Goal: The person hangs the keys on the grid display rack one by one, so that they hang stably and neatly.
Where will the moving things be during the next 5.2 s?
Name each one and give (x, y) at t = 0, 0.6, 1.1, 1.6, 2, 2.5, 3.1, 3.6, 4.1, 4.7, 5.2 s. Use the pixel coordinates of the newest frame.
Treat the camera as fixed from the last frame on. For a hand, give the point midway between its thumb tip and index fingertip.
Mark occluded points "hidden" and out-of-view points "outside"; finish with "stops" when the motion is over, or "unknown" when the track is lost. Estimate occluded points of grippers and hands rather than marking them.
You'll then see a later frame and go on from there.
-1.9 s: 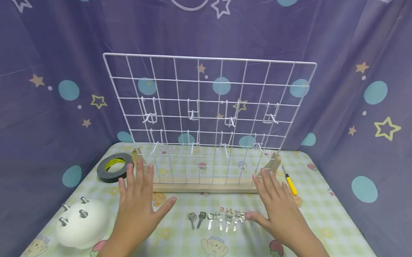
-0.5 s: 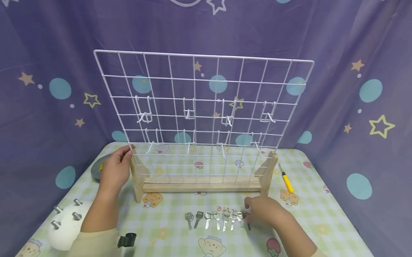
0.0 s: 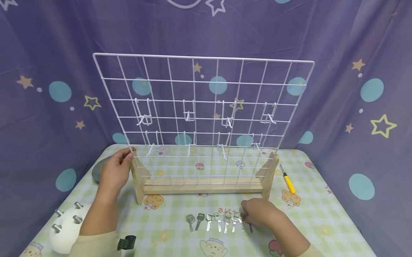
small metal key with ring: (250, 225) (252, 223) (248, 199) (252, 186) (259, 169) (259, 161) (256, 160) (255, 152) stops
right hand: (241, 219) (245, 213) (245, 196) (250, 180) (258, 163) (259, 153) (257, 152) (255, 148) (255, 146) (258, 154) (243, 184)

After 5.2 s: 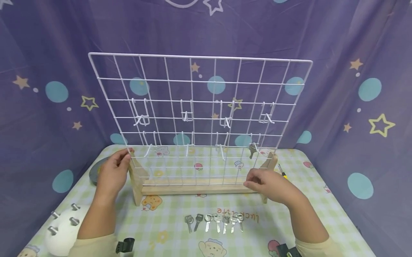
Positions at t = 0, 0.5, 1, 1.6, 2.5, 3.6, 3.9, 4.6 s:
small metal key with ring: (241, 221) (241, 221) (240, 223) (241, 222) (230, 200) (225, 172) (223, 172) (220, 162)
right hand: (241, 185) (234, 214) (234, 219) (235, 216) (229, 192) (222, 162) (222, 161) (219, 156)

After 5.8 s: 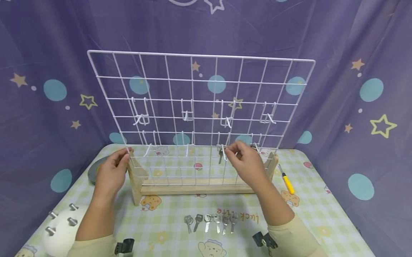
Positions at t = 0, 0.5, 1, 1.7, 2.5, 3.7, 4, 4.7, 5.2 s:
small metal key with ring: (233, 223) (233, 223) (233, 223) (233, 220) (212, 203) (188, 172) (186, 169) (187, 166) (187, 159)
right hand: (222, 152) (226, 197) (231, 213) (230, 211) (207, 196) (185, 165) (183, 160) (184, 158) (184, 151)

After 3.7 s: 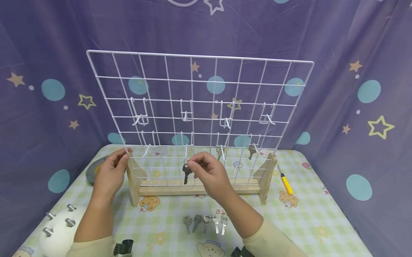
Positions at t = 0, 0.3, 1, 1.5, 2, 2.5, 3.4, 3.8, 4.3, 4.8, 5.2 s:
small metal key with ring: (187, 173) (185, 169) (186, 167) (186, 159) (183, 153) (188, 153) stops
small metal key with ring: (224, 224) (224, 224) (224, 224) (224, 224) (224, 224) (224, 224) (224, 224) (223, 224) (218, 212) (211, 207) (208, 210)
right hand: (184, 165) (182, 161) (183, 158) (183, 152) (184, 150) (187, 162) (219, 212) (222, 218) (214, 207) (205, 202) (198, 206)

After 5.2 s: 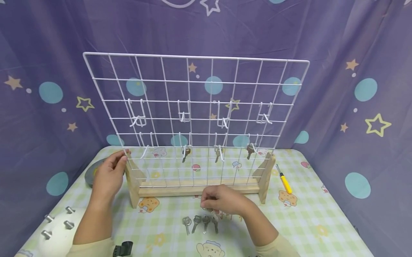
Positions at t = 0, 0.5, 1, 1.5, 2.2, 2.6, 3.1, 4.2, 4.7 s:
small metal key with ring: (207, 211) (191, 214) (169, 203) (159, 185) (145, 167) (145, 166) (146, 169) (149, 155) (150, 155)
right hand: (197, 206) (184, 206) (162, 194) (151, 179) (138, 156) (137, 155) (139, 157) (144, 152) (154, 169)

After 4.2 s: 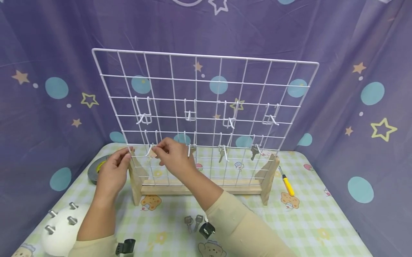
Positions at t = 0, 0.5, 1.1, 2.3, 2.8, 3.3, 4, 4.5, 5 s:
small metal key with ring: (218, 224) (218, 224) (218, 224) (219, 223) (217, 220) (215, 209) (236, 193) (261, 169) (278, 144)
right hand: (149, 149) (158, 167) (191, 201) (211, 216) (209, 212) (210, 201) (228, 183) (258, 159) (278, 132)

